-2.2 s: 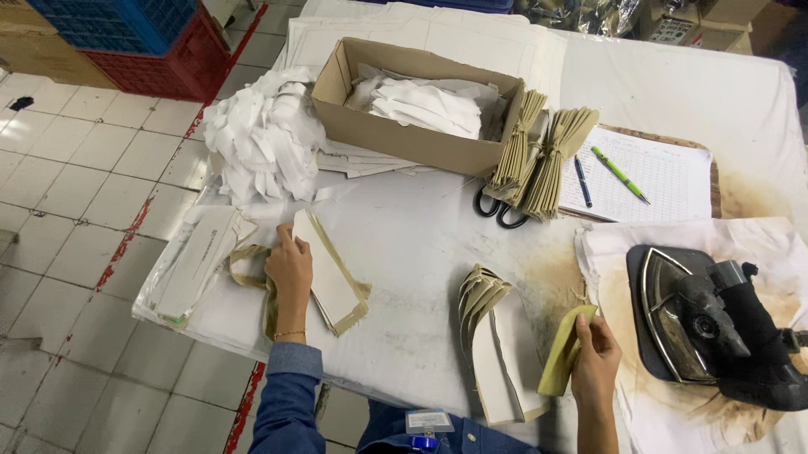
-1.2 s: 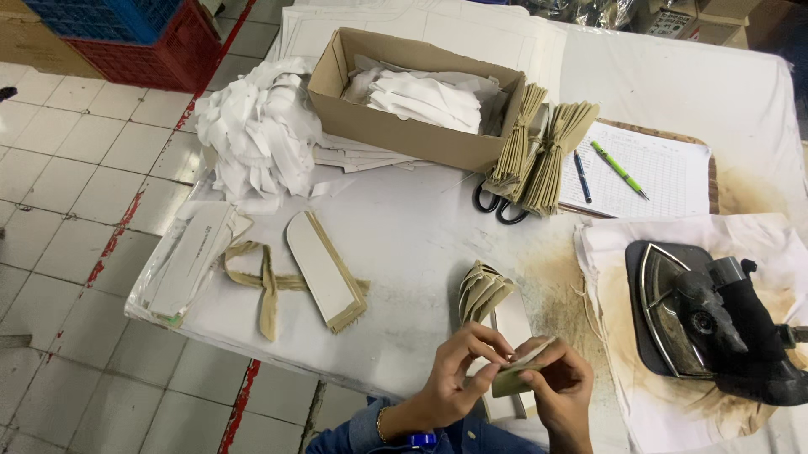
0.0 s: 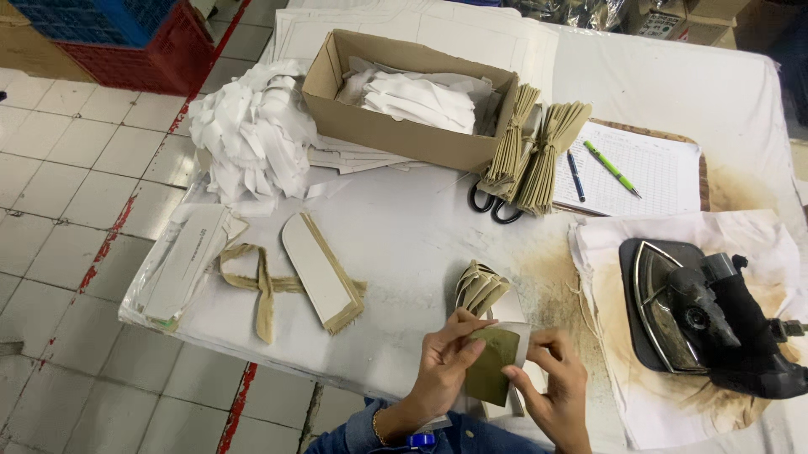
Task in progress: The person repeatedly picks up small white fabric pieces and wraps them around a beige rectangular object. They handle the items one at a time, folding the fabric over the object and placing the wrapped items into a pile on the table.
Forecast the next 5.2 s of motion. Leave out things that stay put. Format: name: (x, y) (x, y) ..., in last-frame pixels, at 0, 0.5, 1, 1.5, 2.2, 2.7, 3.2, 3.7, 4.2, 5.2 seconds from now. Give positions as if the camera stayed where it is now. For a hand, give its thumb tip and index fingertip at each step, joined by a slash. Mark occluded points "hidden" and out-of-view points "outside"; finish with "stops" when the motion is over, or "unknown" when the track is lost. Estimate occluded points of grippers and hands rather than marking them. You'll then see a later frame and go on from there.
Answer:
olive-green rectangular template: (491, 366) (507, 390) (510, 392) (512, 396) (530, 400) (527, 376) (519, 374) (522, 365) (525, 358) (552, 342)
white-lined beige fabric piece: (519, 347) (479, 387) (485, 381) (488, 390) (501, 398) (497, 373) (483, 344) (626, 347) (510, 362) (497, 339)
left hand: (484, 341)/(495, 322) (492, 350)/(516, 329) (496, 358)/(522, 325) (504, 381)/(526, 336) (510, 362)/(509, 379) (501, 335)/(508, 324) (525, 396)/(524, 379) (515, 438)/(542, 449) (332, 260)/(313, 246) (307, 246)/(306, 241)
right hand: (509, 367)/(513, 354) (504, 361)/(524, 374) (505, 364)/(517, 372) (511, 368)/(516, 367) (527, 367)/(534, 367) (528, 339)/(535, 337) (500, 337)/(502, 321) (664, 330)/(650, 298) (507, 318)/(510, 311) (560, 318)/(572, 320)

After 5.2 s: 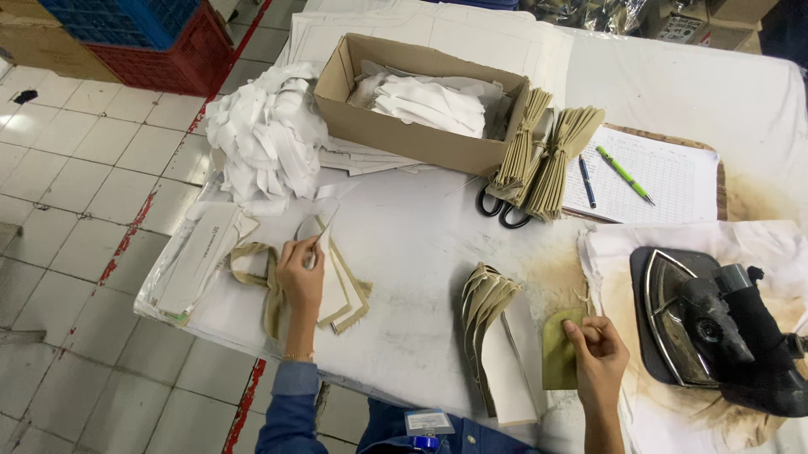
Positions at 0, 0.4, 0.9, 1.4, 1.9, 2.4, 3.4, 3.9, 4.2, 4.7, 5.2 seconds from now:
olive-green rectangular template: (561, 349) (530, 376) (529, 386) (509, 389) (512, 389) (525, 400) (540, 418) (541, 417) (555, 421) (545, 380) (541, 364)
white-lined beige fabric piece: (319, 267) (490, 383) (530, 355) (542, 357) (544, 356) (510, 398) (527, 420) (516, 410) (529, 416) (511, 347) (580, 378)
left hand: (318, 245)/(317, 240) (494, 363)/(495, 358) (528, 379)/(524, 351) (509, 361)/(511, 340) (512, 363)/(526, 340) (528, 382)/(540, 341) (548, 409)/(572, 362) (529, 358)/(553, 346) (535, 386)/(538, 402) (533, 389)/(537, 383) (473, 348)/(483, 348)
right hand: (570, 325)/(582, 327) (549, 368)/(556, 369) (567, 367)/(550, 366) (537, 375)/(541, 364) (519, 373)/(528, 361) (527, 375)/(531, 375) (532, 389)/(544, 387) (533, 390)/(549, 394) (546, 390)/(558, 388) (536, 341)/(546, 318) (582, 327)/(592, 317)

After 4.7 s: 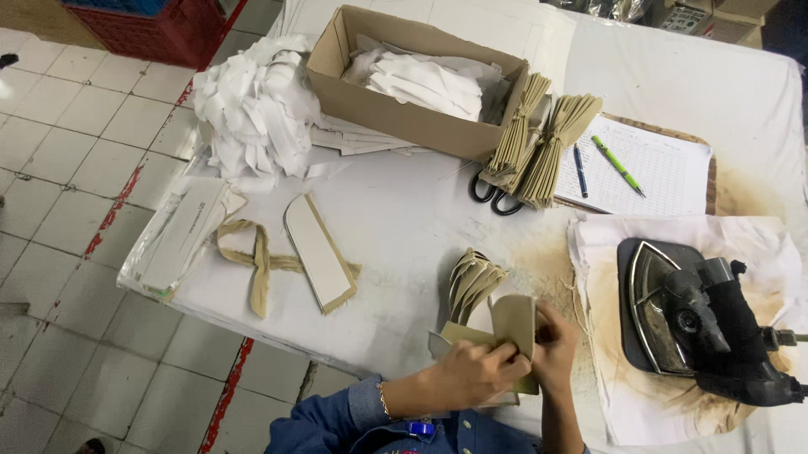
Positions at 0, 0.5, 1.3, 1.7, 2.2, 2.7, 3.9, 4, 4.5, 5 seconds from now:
olive-green rectangular template: (526, 366) (524, 351) (519, 329) (526, 342) (530, 350) (512, 380) (492, 359) (498, 367) (504, 393) (525, 392)
white-lined beige fabric piece: (495, 333) (560, 365) (484, 342) (484, 342) (484, 342) hidden hidden hidden hidden hidden
white-lined beige fabric piece: (318, 253) (318, 253) (318, 253) (321, 256) (326, 238) (522, 362) (519, 345) (523, 344) (478, 384) (488, 386)
left hand: (514, 374)/(518, 368) (457, 333)/(467, 333) (304, 239)/(283, 228) (299, 230)/(284, 226) (318, 218)/(314, 217) (498, 376)/(509, 365) (484, 338)/(500, 318) (490, 344)/(506, 327) (487, 353)/(513, 338) (501, 358)/(490, 371)
right hand: (519, 327)/(530, 306) (565, 316)/(575, 306) (527, 304)/(524, 309) (536, 313)/(533, 319) (542, 325)/(550, 324) (534, 374)/(539, 373) (502, 363)/(516, 352) (502, 365)/(521, 356) (502, 368)/(525, 377) (523, 365)/(532, 362)

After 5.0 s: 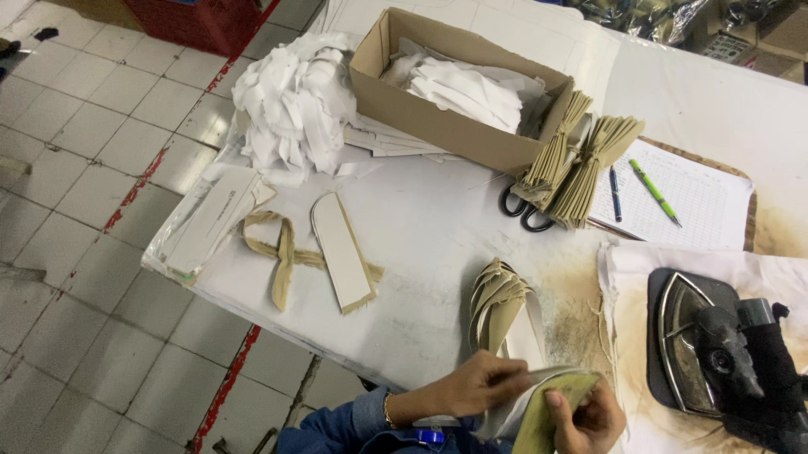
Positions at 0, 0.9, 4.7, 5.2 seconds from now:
olive-green rectangular template: (545, 416) hidden (144, 248) (208, 264)
white-lined beige fabric piece: (511, 406) (584, 404) hidden (533, 353)
left hand: (525, 379)/(512, 390) outside unknown
right hand: (546, 388)/(555, 386) (592, 361)/(591, 347) (134, 234)/(146, 237) (192, 251)/(202, 249)

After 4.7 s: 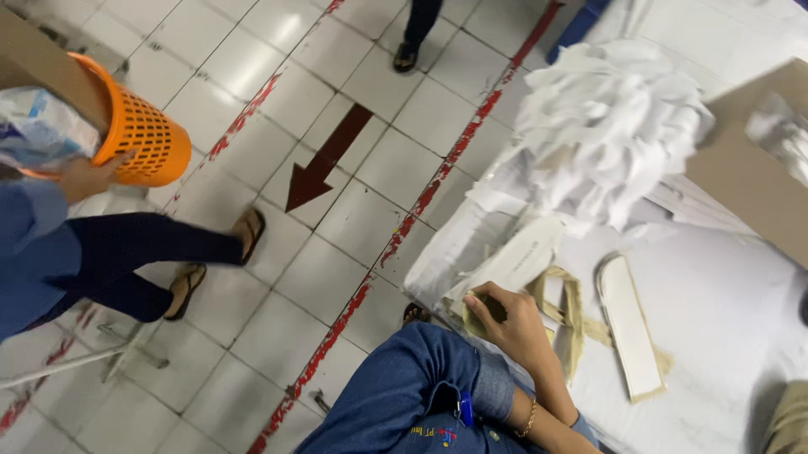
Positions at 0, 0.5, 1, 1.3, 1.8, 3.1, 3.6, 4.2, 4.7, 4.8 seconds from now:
olive-green rectangular template: (480, 322) (552, 358) (646, 416) outside outside (710, 442) outside outside outside (788, 357)
heap of white scraps: (609, 132) (609, 132) (609, 132) (609, 132) (595, 129) (628, 136) (627, 146) (631, 142) (647, 151) (634, 165)
cardboard box of white strips: (764, 151) (764, 151) (764, 151) (764, 151) (764, 151) (764, 151) outside outside outside outside
right hand: (469, 302)/(470, 301) (538, 339)/(534, 331) (639, 398)/(631, 396) (705, 435)/(695, 435) (732, 441)/(716, 444) (709, 416)/(699, 430) outside outside outside outside/(790, 326)

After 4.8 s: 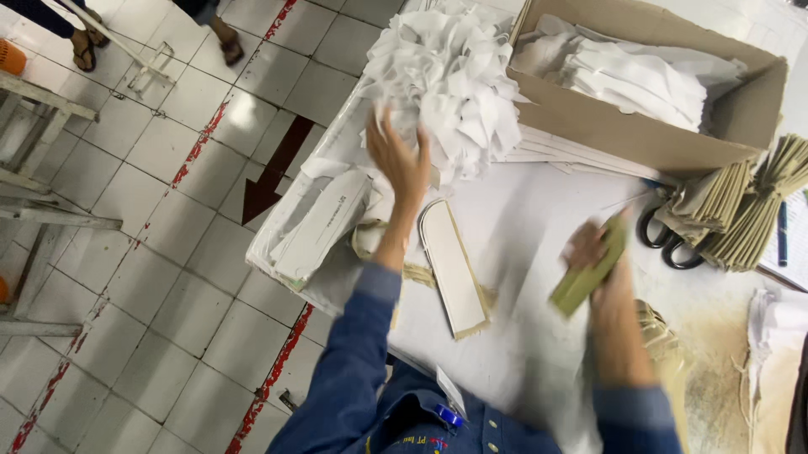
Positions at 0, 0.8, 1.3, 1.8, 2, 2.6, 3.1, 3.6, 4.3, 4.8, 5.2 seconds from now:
olive-green rectangular template: (590, 265) (592, 414) (616, 440) (609, 424) (614, 449) outside (616, 436) outside outside (673, 405) outside
white-lined beige fabric piece: (452, 270) (480, 282) (639, 417) (649, 423) (643, 418) (596, 449) (622, 404) outside outside (675, 428) (675, 428)
white-lined beige fabric piece: hidden hidden (507, 308) (507, 308) (507, 308) (507, 308) (507, 308) (507, 308) (507, 308) (508, 305) (658, 430)
left hand: (424, 125)/(393, 104) (499, 273)/(495, 269) (627, 415)/(632, 400) (630, 416)/(647, 398) (634, 421)/(656, 410) (618, 393)/(654, 389) (617, 438)/(619, 437) (528, 336)/(526, 331) (434, 223)/(422, 207) (433, 219)/(435, 224) (613, 407)/(629, 394)
right hand: (625, 219)/(590, 234) (610, 407)/(609, 406) (642, 436)/(632, 425) (619, 429)/(629, 422) (619, 419)/(631, 431) (615, 422)/(627, 425) (623, 384)/(633, 383) outside (676, 433)/(681, 407) (682, 365)/(685, 360) outside

